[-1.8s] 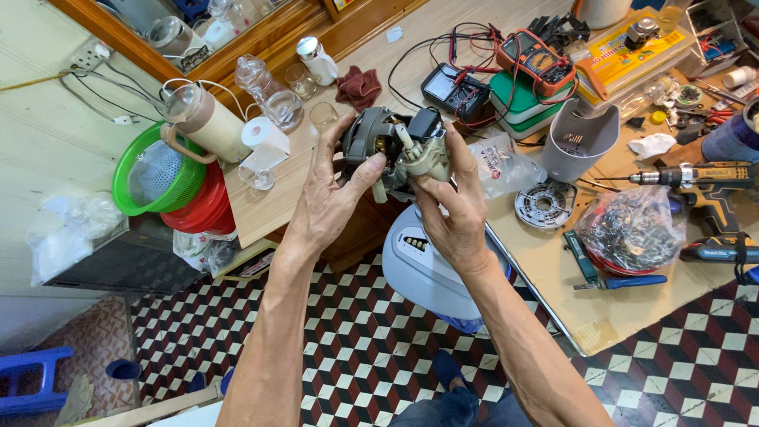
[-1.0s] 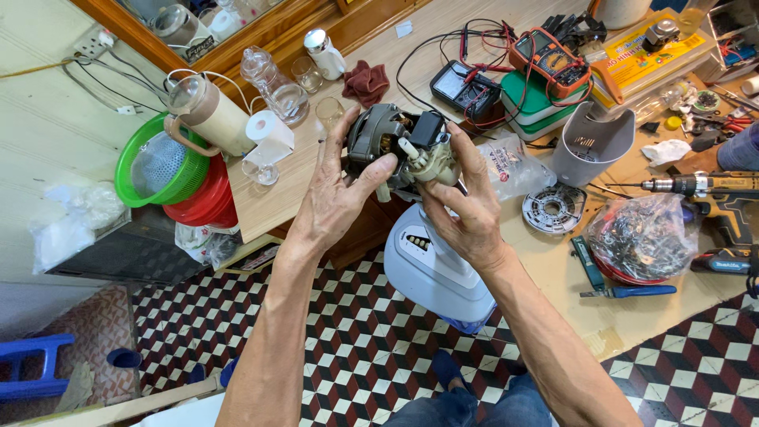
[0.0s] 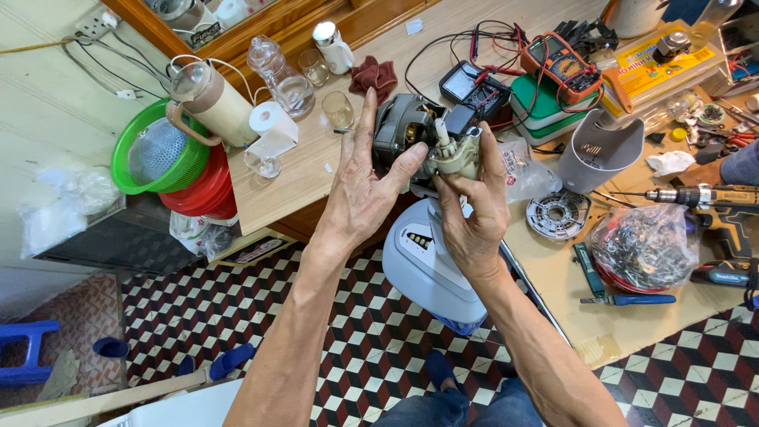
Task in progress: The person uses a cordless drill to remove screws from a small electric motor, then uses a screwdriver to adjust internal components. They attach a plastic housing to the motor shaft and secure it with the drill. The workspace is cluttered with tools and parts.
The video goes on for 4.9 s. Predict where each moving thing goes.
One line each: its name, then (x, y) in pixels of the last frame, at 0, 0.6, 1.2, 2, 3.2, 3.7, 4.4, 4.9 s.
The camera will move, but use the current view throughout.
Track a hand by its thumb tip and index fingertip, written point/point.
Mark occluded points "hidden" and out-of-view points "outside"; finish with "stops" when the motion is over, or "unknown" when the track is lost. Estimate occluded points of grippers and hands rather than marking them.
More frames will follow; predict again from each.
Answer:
electric fan motor with cream gearbox: (423, 140) (420, 138) (418, 140) (409, 138) (400, 142) (396, 139) stops
left hand: (422, 153)/(365, 90) (425, 179)/(383, 92) (432, 187)/(380, 95) (417, 178)/(406, 115) (434, 172)/(402, 115) (440, 175)/(395, 115) (432, 183)/(397, 112) (413, 176)/(394, 115)
right hand: (433, 179)/(447, 178) (438, 187)/(439, 173) (450, 191)/(438, 180) (439, 194)/(428, 177) (439, 193)/(420, 173) (448, 197)/(422, 173) (446, 196)/(424, 166) (447, 190)/(438, 166)

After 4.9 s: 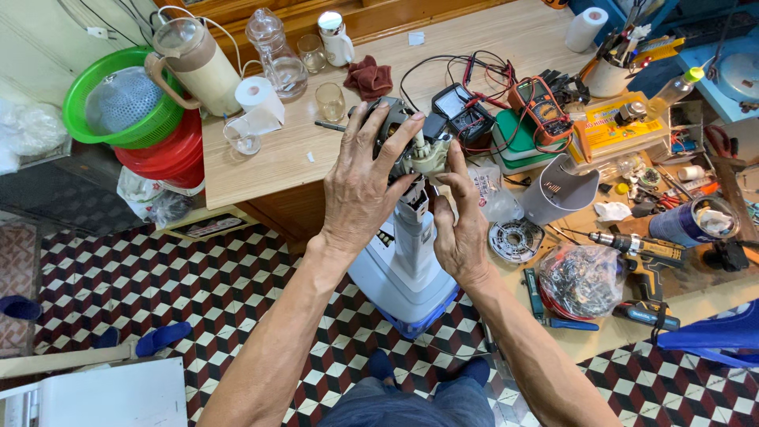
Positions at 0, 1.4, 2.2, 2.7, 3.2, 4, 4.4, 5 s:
yellow and black cordless drill: (646, 250) (637, 252) (737, 283) (619, 293) (578, 277) (575, 271) (572, 268) (569, 270)
right hand: (443, 198)/(441, 173) (632, 279)/(656, 271) (678, 317)/(698, 308) (599, 326)/(579, 278) (549, 299)/(540, 276) (543, 288)/(532, 269) stops

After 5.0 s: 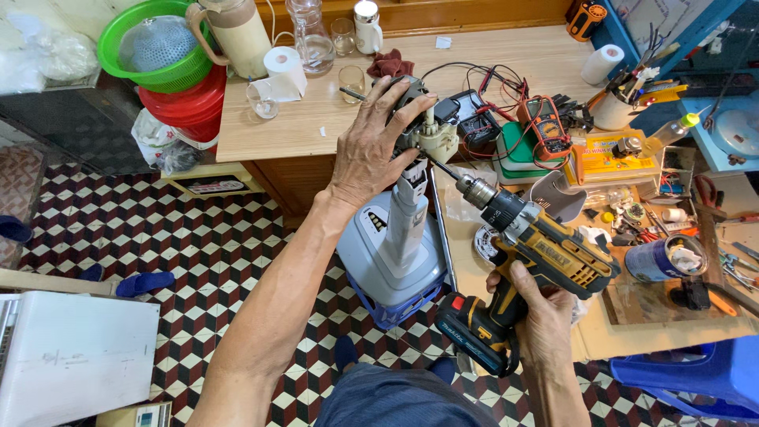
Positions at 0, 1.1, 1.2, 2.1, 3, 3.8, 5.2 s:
yellow and black cordless drill: (546, 243) (549, 240) (549, 241) (553, 235) (556, 231) (567, 243) (555, 204)
left hand: (416, 154)/(431, 97) (415, 157)/(431, 97) (415, 157)/(430, 99) (417, 157)/(427, 98) (425, 154)/(427, 92) (424, 154)/(419, 86) (436, 99)/(425, 97)
right hand: (516, 267)/(515, 251) (517, 262)/(516, 246) (516, 263)/(517, 247) (510, 259)/(514, 241) (509, 256)/(510, 237) (534, 274)/(524, 259) (522, 234)/(503, 217)

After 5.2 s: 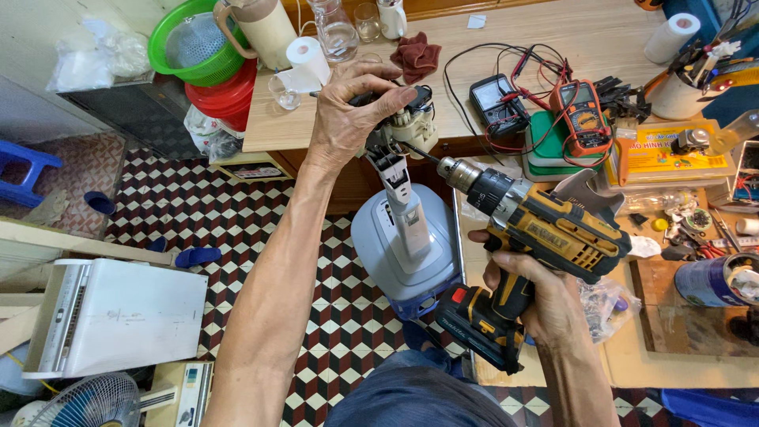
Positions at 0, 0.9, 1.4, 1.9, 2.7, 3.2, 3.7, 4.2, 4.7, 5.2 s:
electric fan motor with cream gearbox: (396, 119) (399, 119) (401, 121) (402, 121) (404, 123) (402, 117) (409, 128) (382, 120) (328, 129) (328, 129)
yellow and black cordless drill: (543, 225) (545, 227) (545, 227) (550, 228) (548, 216) (550, 215) (553, 226) (664, 270) (680, 307) (679, 301)
grey vented plastic motor housing: (587, 193) (587, 193) (587, 193) (587, 193) (587, 193) (587, 193) (587, 193) (587, 193) (587, 193) (583, 212)
left hand: (410, 101)/(402, 98) (411, 106)/(404, 100) (412, 108)/(404, 103) (412, 108)/(404, 106) (414, 111)/(403, 108) (414, 109)/(405, 102) (419, 119)/(411, 109) (411, 130)/(385, 94) (516, 299)/(514, 291) (526, 261)/(516, 253)
right hand: (499, 258)/(484, 235) (501, 262)/(486, 239) (503, 262)/(495, 232) (503, 264)/(493, 237) (503, 248)/(504, 229) (506, 250)/(503, 228) (505, 260)/(501, 242) (615, 294)/(614, 278) (650, 324)/(647, 313) (654, 318)/(650, 309)

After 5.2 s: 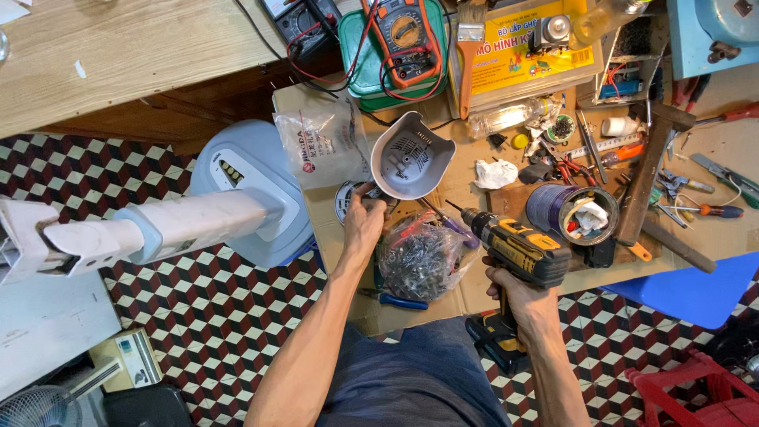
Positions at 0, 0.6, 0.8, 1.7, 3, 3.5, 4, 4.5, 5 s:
yellow and black cordless drill: (519, 246) (531, 230) (536, 228) (548, 236) (558, 255) (547, 286) (506, 271) (497, 271) (483, 265)
grey vented plastic motor housing: (412, 158) (418, 148) (428, 146) (392, 142) (416, 152) (410, 166) stops
small screw: hidden hidden hidden hidden hidden (400, 225) (334, 221) (315, 221) (303, 219)
left hand: (381, 204)/(374, 192) (383, 180)/(368, 181) (387, 173)/(370, 165) (346, 171)/(346, 160) (380, 175)/(372, 158) (400, 236)/(399, 212) (324, 225)/(338, 206) (299, 225)/(314, 202) (288, 226)/(303, 203)
right hand: (491, 271)/(491, 257) (506, 254)/(504, 245) (510, 254)/(508, 246) (518, 259)/(516, 246) (525, 281)/(521, 267) (516, 322)/(503, 302) (472, 311)/(470, 305) (462, 313)/(460, 307) (448, 307)/(441, 293)

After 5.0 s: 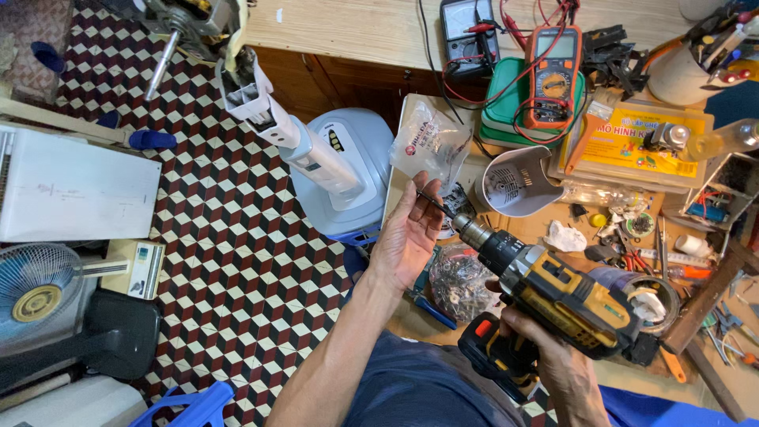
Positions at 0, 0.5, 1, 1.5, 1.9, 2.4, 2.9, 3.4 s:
electric fan motor with cream gearbox: (196, 17) (196, 17) (218, 7) (237, 0) (247, 16) (239, 58) (227, 83) (213, 73)
yellow and black cordless drill: (557, 293) (519, 249) (498, 223) (501, 221) (509, 224) (485, 219) (396, 224) (380, 232)
small screw: (420, 192) (377, 107) (331, 66) (338, 71) (351, 73) (325, 57) (262, 68) (271, 78)
left hand: (408, 191)/(423, 181) (389, 151)/(421, 138) outside (236, 24)/outside (211, 48)/outside (187, 22)/outside (200, 38)/outside (239, 99)/outside
right hand: (511, 315)/(505, 304) (436, 246)/(433, 226) (436, 249)/(444, 205) (443, 249)/(441, 212) (451, 251)/(447, 214) (428, 242)/(420, 211) (359, 250)/(364, 231) (341, 259)/(340, 248)

